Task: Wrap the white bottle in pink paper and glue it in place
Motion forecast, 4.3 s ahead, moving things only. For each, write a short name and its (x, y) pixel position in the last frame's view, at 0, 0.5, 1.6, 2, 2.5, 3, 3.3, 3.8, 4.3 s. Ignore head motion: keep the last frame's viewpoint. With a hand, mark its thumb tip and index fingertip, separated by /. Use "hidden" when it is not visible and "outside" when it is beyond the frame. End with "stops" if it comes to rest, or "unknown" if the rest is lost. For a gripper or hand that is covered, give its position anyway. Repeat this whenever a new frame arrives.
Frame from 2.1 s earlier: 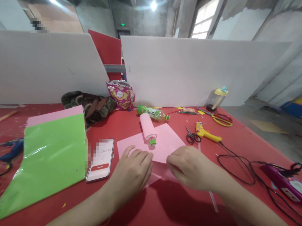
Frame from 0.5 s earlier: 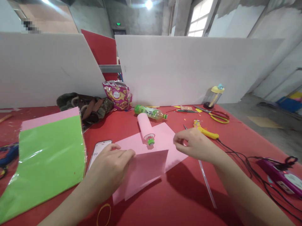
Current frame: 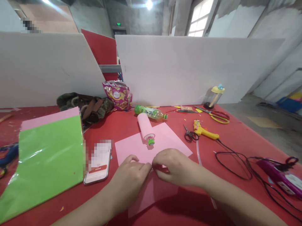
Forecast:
folded pink paper sheet: (150, 187) (145, 179) (154, 178) (165, 160) (153, 187) (151, 187) (147, 176) (139, 160) (151, 158)
left hand: (144, 168)/(147, 178) (137, 160)/(136, 169) (146, 165)/(144, 173) (136, 152)/(136, 158) (149, 166)/(150, 172) (147, 169)/(149, 176) (141, 160)/(143, 165) (129, 142)/(129, 148) (134, 144)/(136, 149)
right hand: (158, 169)/(158, 174) (172, 162)/(170, 168) (163, 166)/(167, 172) (172, 153)/(173, 161) (159, 164)/(155, 167) (158, 170)/(160, 175) (165, 163)/(163, 167) (169, 141)/(167, 145) (167, 142)/(176, 146)

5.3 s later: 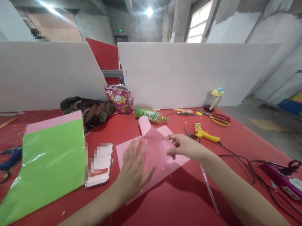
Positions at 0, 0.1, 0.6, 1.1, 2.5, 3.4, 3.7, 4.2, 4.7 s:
folded pink paper sheet: (156, 154) (156, 156) (154, 158) (151, 164) (154, 169) (158, 180) (160, 190) stops
pink-wrapped bottle with green cap: (145, 125) (145, 125) (145, 125) (145, 125) (145, 125) (145, 125) (145, 125) (146, 130) (144, 136)
left hand: (150, 163)/(146, 141) (158, 175)/(153, 146) (158, 179)/(153, 147) (159, 182)/(152, 147) (157, 169)/(156, 159) (140, 158)/(141, 146) (157, 187)/(157, 164) (161, 195)/(162, 169) (152, 170)/(149, 159)
right hand: (167, 153)/(166, 148) (165, 157)/(163, 150) (163, 163)/(155, 140) (152, 177)/(149, 158) (154, 177)/(151, 158) (168, 149)/(168, 151) (163, 160)/(164, 161) (156, 160)/(152, 153) (157, 158)/(158, 156)

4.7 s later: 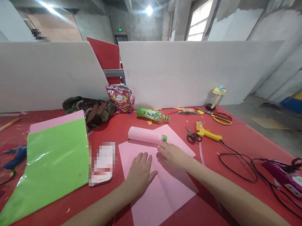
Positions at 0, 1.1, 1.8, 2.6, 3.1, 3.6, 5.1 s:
folded pink paper sheet: (161, 187) (161, 185) (159, 191) (155, 192) (155, 193) (154, 195) (158, 178)
pink-wrapped bottle with green cap: (146, 135) (163, 124) stops
left hand: (154, 169)/(152, 158) (161, 184)/(155, 161) (150, 161)/(151, 167) (146, 162)/(149, 167) (146, 163)/(150, 170) (146, 165)/(150, 171) (155, 169)/(152, 152)
right hand: (159, 157)/(160, 155) (171, 139)/(170, 135) (156, 161)/(156, 164) (153, 161)/(155, 165) (152, 163)/(156, 167) (154, 163)/(157, 170) (171, 153)/(170, 153)

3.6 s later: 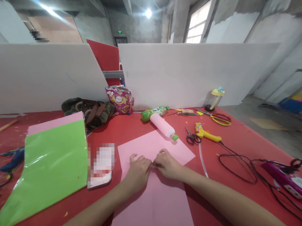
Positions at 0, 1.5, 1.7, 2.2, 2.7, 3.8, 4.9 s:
folded pink paper sheet: (153, 198) (158, 180) (157, 175) (162, 167) (162, 157) (164, 156) (168, 169)
left hand: (145, 166)/(149, 173) (154, 171)/(152, 154) (151, 165)/(148, 151) (158, 187)/(148, 152) (155, 172)/(148, 152) (156, 173)/(145, 147) (159, 172)/(163, 165)
right hand: (153, 164)/(156, 171) (170, 154)/(170, 154) (171, 153)/(169, 144) (170, 151)/(168, 147) (172, 153)/(168, 147) (179, 155)/(173, 156) (168, 160)/(167, 140)

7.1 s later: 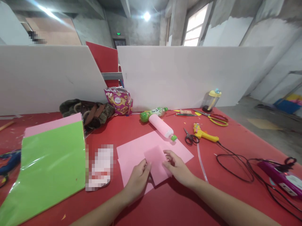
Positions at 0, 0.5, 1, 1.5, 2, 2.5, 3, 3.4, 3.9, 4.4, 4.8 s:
folded pink paper sheet: (158, 164) (161, 169) (160, 169) (160, 170) (160, 170) (159, 168) (159, 170) (160, 174) (160, 175) (157, 161) (155, 167)
left hand: (153, 162)/(153, 171) (159, 166)/(158, 173) (157, 167)/(157, 173) (156, 166)/(156, 174) (156, 166)/(155, 176) (154, 165)/(155, 173) (153, 165)/(151, 174) (155, 169)/(152, 177) (156, 169)/(153, 177) (146, 157)/(153, 161) (152, 161)/(153, 161)
right hand: (162, 161)/(161, 153) (161, 168)/(159, 160) (160, 168)/(160, 162) (160, 167)/(160, 163) (160, 167)/(158, 161) (160, 167)/(159, 162) (163, 161)/(169, 168) (165, 159)/(169, 165) (170, 155)/(164, 155) (161, 163)/(164, 173) (161, 166)/(166, 171)

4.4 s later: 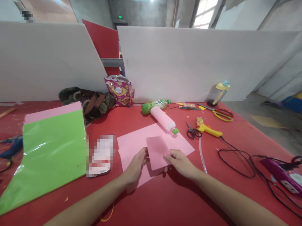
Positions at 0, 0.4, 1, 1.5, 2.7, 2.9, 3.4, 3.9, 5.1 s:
folded pink paper sheet: (158, 153) (156, 159) (158, 164) (161, 168) (164, 190) (164, 185) (157, 164) (158, 161) (162, 183)
left hand: (147, 148)/(154, 153) (152, 153)/(154, 153) (155, 159)/(156, 157) (157, 162)/(157, 162) (157, 169)/(154, 179) (155, 164)/(153, 174) (146, 147)/(145, 157) (162, 173)/(167, 165) (155, 161)/(154, 168)
right hand: (162, 155)/(165, 164) (161, 158)/(166, 163) (164, 153)/(168, 159) (169, 146)/(174, 157) (166, 170)/(166, 177) (168, 169)/(168, 174) (174, 157)/(173, 162) (161, 154)/(161, 159) (166, 165)/(165, 173)

